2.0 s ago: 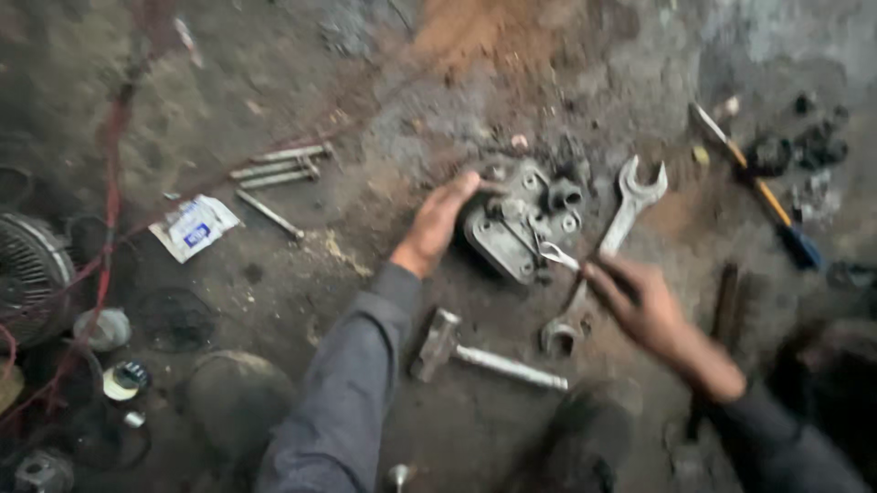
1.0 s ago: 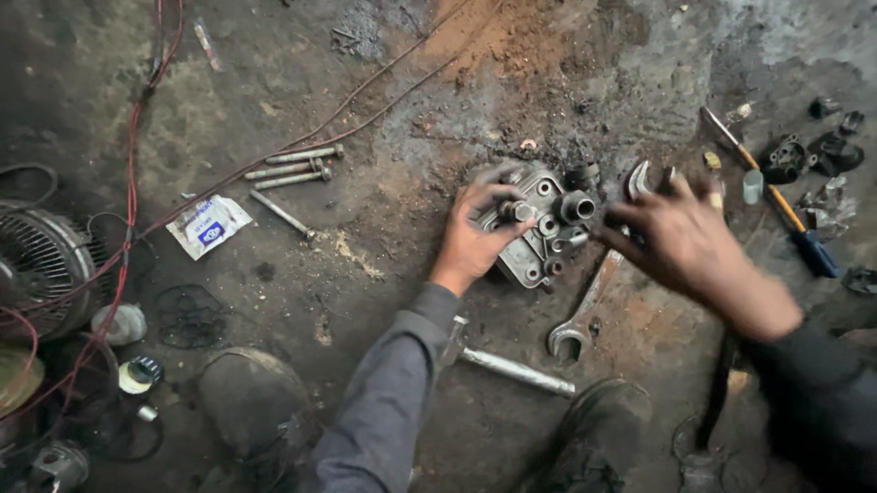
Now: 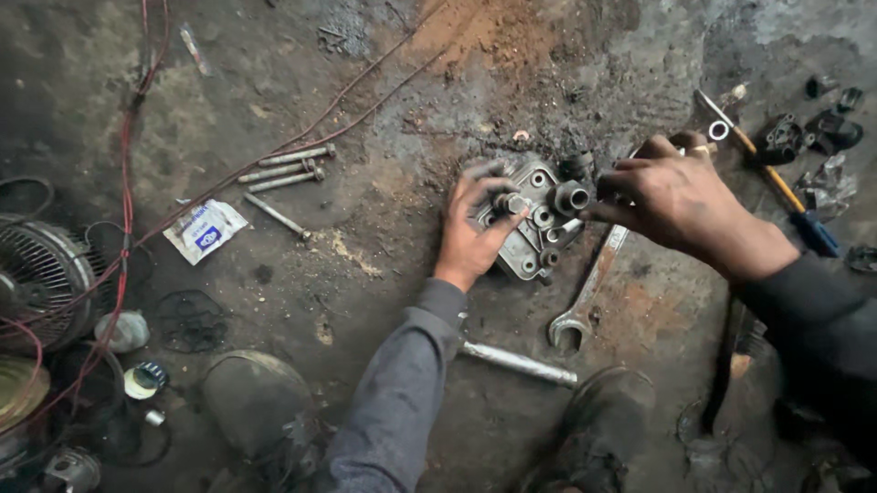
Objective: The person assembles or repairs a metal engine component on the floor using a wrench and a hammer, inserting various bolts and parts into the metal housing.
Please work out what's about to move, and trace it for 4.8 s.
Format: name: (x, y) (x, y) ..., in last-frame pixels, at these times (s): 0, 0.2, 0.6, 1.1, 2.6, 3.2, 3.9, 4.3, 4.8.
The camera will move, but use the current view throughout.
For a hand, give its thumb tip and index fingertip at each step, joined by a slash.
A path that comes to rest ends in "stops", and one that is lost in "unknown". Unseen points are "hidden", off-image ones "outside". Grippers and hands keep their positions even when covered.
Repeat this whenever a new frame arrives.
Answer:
grey metal engine housing: (529, 216) (527, 217) (532, 220) (531, 210) (540, 238) (497, 261) (512, 243) (498, 257) (507, 243)
slim ring spanner: (623, 196) (579, 249) (588, 247) (581, 249) (554, 302) (536, 300) (534, 328) (547, 332) (547, 335)
left hand: (525, 213)/(512, 191) (523, 212)/(510, 191) (529, 217)/(517, 191) (526, 211)/(510, 185) (569, 230)/(549, 209) (496, 292)/(466, 222) (515, 204)/(509, 178) (451, 267)/(503, 192) (456, 246)/(508, 190)
right hand: (591, 219)/(608, 192) (587, 259)/(598, 265) (602, 250)/(609, 239) (581, 264)/(592, 267) (562, 315)/(557, 335) (541, 318)/(557, 310) (543, 356)/(550, 342) (560, 356)/(570, 347) (558, 359)/(572, 358)

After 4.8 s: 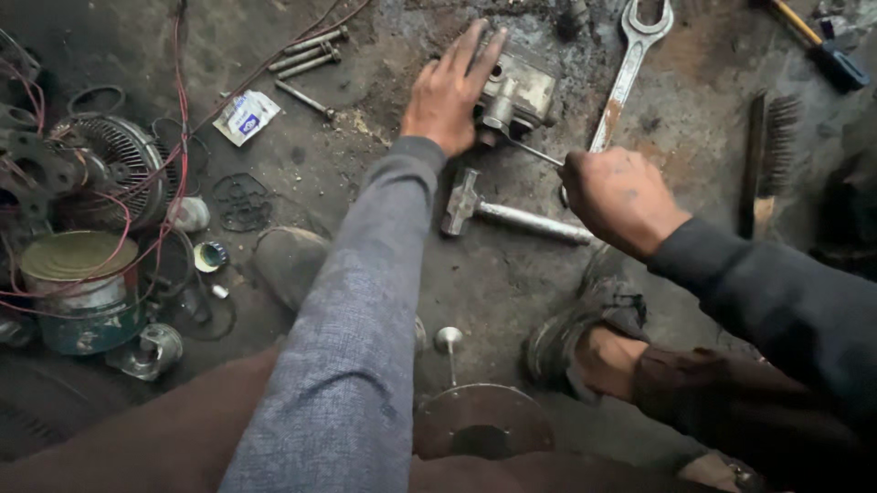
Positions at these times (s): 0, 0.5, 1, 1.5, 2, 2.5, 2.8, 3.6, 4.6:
grey metal engine housing: (510, 96) (509, 94) (505, 98) (508, 97) (505, 101) (511, 98) (508, 92) (507, 103) (500, 80)
slim ring spanner: (552, 160) (559, 150) (555, 160) (553, 160) (549, 165) (559, 147) (560, 137) (570, 143) (561, 162)
left hand: (467, 117)/(501, 31) (474, 116)/(508, 44) (487, 130)/(504, 58) (469, 130)/(501, 58) (467, 129)/(497, 55) (476, 134)/(500, 59) (476, 132)/(499, 61) (479, 143)/(496, 69) (483, 107)/(493, 94)
right hand: (565, 178)/(579, 181) (574, 165)/(594, 163) (563, 183)/(568, 145) (561, 169)/(564, 141) (568, 188)/(560, 170) (564, 158)/(574, 163) (573, 150)/(587, 152) (603, 150)/(602, 144) (606, 175)/(565, 148)

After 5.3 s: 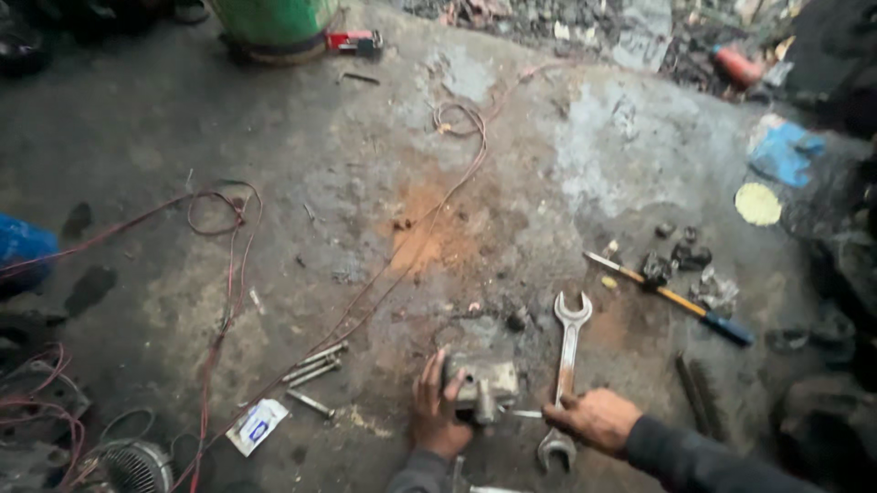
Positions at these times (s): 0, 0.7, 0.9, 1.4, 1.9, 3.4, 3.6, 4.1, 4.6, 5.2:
grey metal engine housing: (480, 386) (488, 369) (483, 367) (490, 394) (496, 366) (498, 370) (496, 378) (496, 371) stops
slim ring spanner: (537, 414) (539, 399) (541, 396) (534, 439) (532, 404) (527, 423) (534, 418) (523, 416) stops
left hand: (469, 411)/(461, 373) (492, 406)/(471, 356) (483, 400)/(466, 357) (490, 434)/(472, 376) (495, 336)/(479, 332) (491, 330)/(481, 326) (492, 336)/(480, 330) (489, 332)/(480, 328) (492, 332)/(478, 323) (490, 328)/(477, 319)
right hand: (567, 428)/(550, 413) (570, 414)/(548, 395) (585, 410)/(561, 392) (569, 448)/(545, 433) (567, 427)/(545, 406) (546, 431)/(537, 418) (553, 433)/(549, 418) (526, 428)/(542, 427) (521, 423)/(541, 431) (520, 422)/(532, 421)

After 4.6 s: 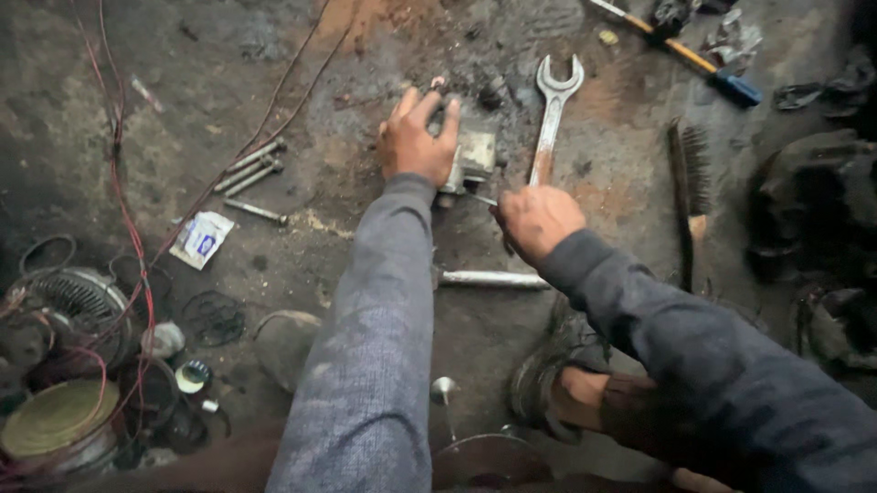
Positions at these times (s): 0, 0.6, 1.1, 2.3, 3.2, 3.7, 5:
grey metal engine housing: (463, 153) (460, 151) (461, 151) (473, 136) (467, 115) (455, 116) (421, 95)
slim ring spanner: (491, 203) (492, 203) (499, 193) (522, 189) (513, 195) (504, 213) (499, 155)
left hand: (455, 108)/(438, 98) (452, 103)/(435, 92) (453, 108)/(436, 99) (470, 105)/(437, 102) (467, 96)/(442, 96) (448, 102)/(436, 97) (423, 138)/(378, 51)
right hand: (493, 215)/(516, 220) (493, 214)/(507, 211) (500, 201)/(518, 200) (534, 202)/(538, 151) (509, 206)/(512, 153) (516, 220)/(511, 165) (509, 175)/(518, 165)

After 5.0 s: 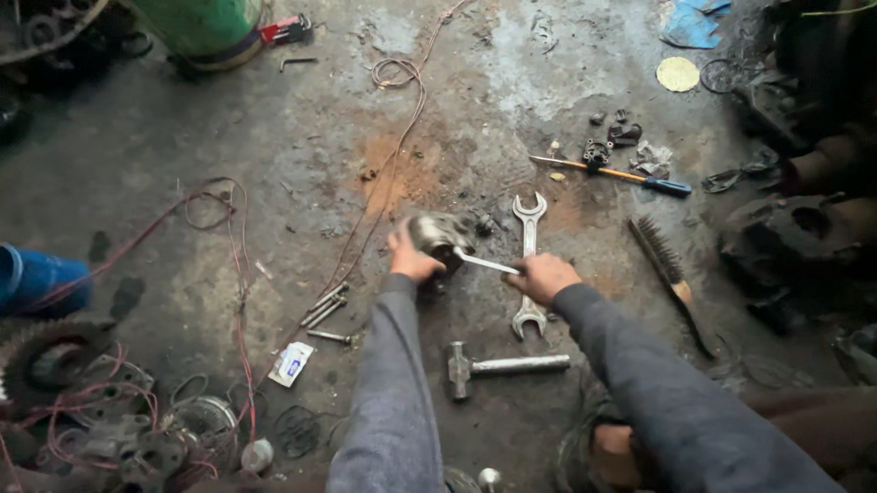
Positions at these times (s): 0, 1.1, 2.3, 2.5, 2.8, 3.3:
grey metal engine housing: (438, 240) (411, 248) (425, 250) stops
slim ring spanner: (499, 267) (450, 258) (448, 267) (447, 268) (450, 264) (459, 265)
left hand: (443, 267)/(407, 218) (431, 280)/(368, 260) (439, 288)/(383, 250) stops
right hand: (509, 280)/(516, 273) (457, 255)/(463, 251) (462, 264)/(465, 261) (463, 266)/(467, 266) (457, 254)/(466, 253) (475, 270)/(484, 270)

